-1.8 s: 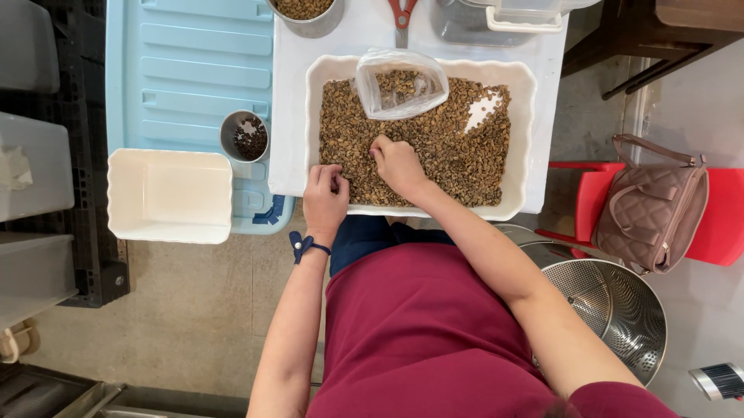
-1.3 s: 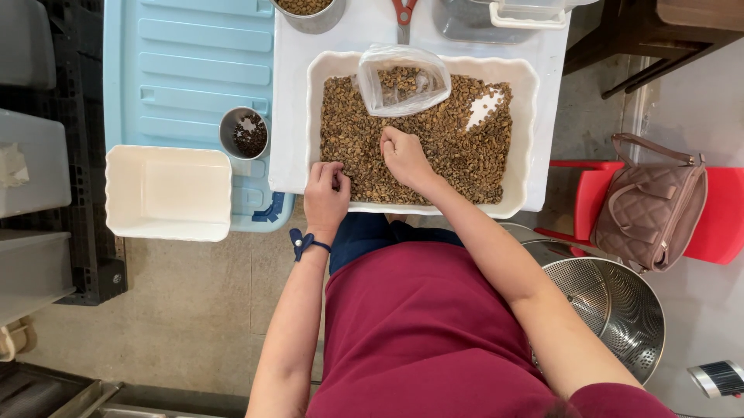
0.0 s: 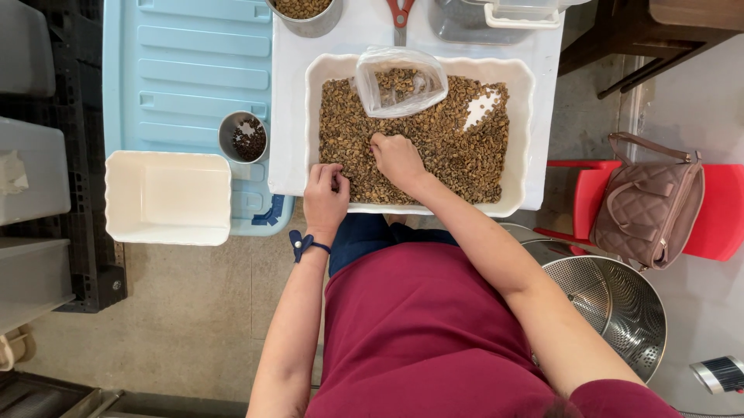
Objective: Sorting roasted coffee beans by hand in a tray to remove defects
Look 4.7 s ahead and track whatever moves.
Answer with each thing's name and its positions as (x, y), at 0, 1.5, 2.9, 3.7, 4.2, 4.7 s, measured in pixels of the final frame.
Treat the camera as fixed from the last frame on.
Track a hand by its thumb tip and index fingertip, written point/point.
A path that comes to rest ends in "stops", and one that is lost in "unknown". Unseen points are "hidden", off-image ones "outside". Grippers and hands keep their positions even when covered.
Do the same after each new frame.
right hand: (376, 146)/(373, 146) (408, 162)/(399, 172) (428, 155)/(426, 157) (426, 162)/(418, 157) (405, 174)/(396, 170) (400, 172)/(396, 168)

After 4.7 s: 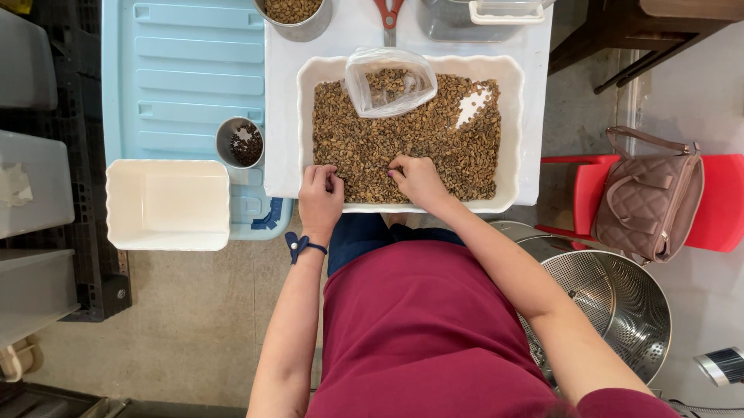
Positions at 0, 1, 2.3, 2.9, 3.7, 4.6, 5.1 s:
right hand: (393, 172)/(389, 169) (451, 162)/(442, 154) (398, 174)/(394, 171) (412, 160)/(406, 168) (397, 139)/(393, 138) (380, 98)/(371, 96) (350, 141)/(347, 139)

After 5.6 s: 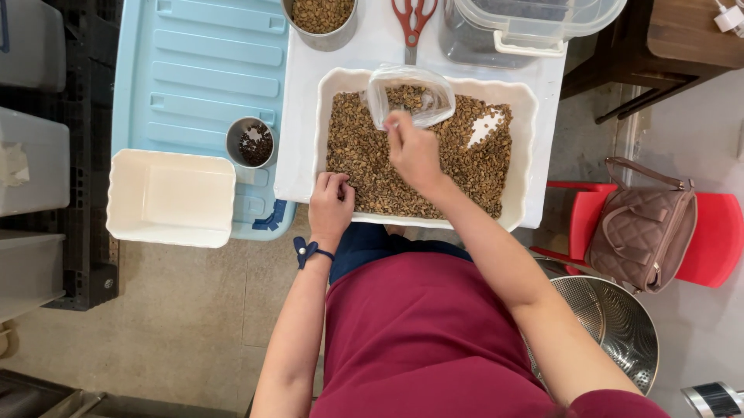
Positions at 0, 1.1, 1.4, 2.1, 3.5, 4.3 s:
left hand: (340, 184)/(346, 179) (341, 184)/(348, 180) (339, 181)/(344, 176) (334, 176)/(333, 151) (332, 175)/(337, 165) (330, 174)/(337, 166)
right hand: (388, 126)/(383, 126) (356, 149)/(356, 151) (395, 96)/(398, 87) (360, 158)/(380, 141) (376, 160)/(374, 158) (375, 158)/(375, 159)

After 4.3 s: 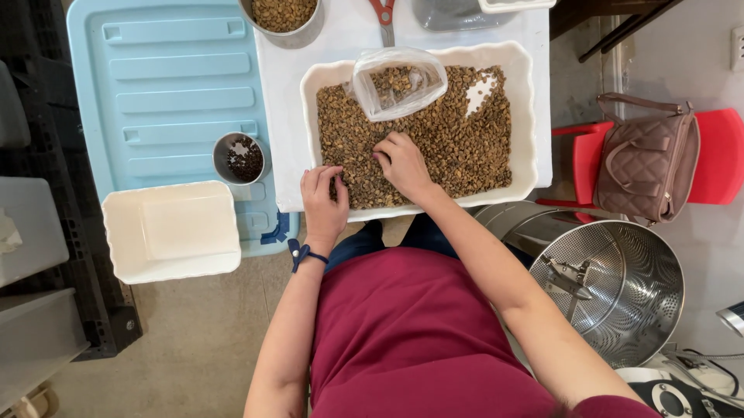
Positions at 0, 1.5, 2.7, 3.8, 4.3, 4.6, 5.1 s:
picked coffee beans: hidden (388, 176) (387, 166) hidden hidden (364, 182) hidden
left hand: (335, 179)/(341, 169) (336, 179)/(341, 169) (336, 181)/(341, 171) (325, 181)/(339, 170) (320, 183)/(335, 170) (315, 183)/(324, 165) (314, 183)/(320, 163)
right hand: (376, 152)/(376, 152) (386, 174)/(376, 165) (381, 168)/(379, 171) (359, 189)/(357, 185) (359, 188)/(355, 184) (361, 185)/(361, 184) (364, 183)/(356, 193)

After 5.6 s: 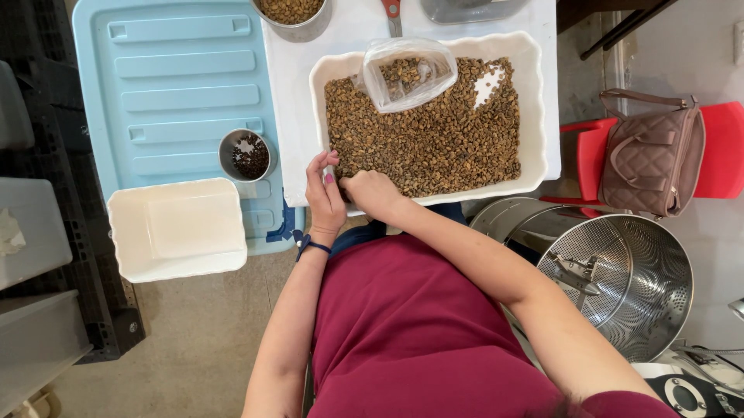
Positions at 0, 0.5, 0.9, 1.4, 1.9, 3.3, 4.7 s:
picked coffee beans: hidden hidden (408, 134) (400, 125) hidden (424, 156) hidden
right hand: (350, 190)/(347, 188) (361, 181)/(355, 186) (406, 135)/(395, 135) (396, 125)/(392, 124) (419, 136)/(407, 145) (417, 150)/(419, 154) (392, 176)/(388, 170)

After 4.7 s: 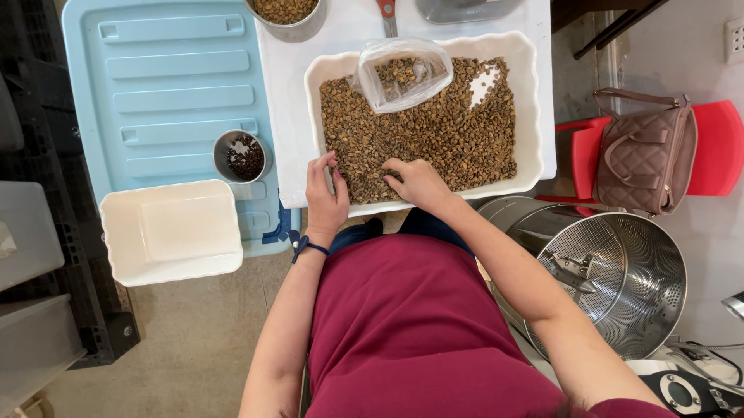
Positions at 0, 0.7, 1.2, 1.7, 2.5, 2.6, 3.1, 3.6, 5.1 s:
picked coffee beans: hidden hidden (404, 159) (431, 159) (473, 158) (472, 158) (467, 159) (484, 143) hidden
right hand: (389, 177)/(384, 171) (383, 172)/(382, 170) (403, 162)/(395, 167) (383, 175)/(377, 174) (470, 160)/(462, 156) (468, 162)/(465, 156) (466, 160)/(463, 157) (481, 138)/(478, 145) (458, 164)/(454, 160)

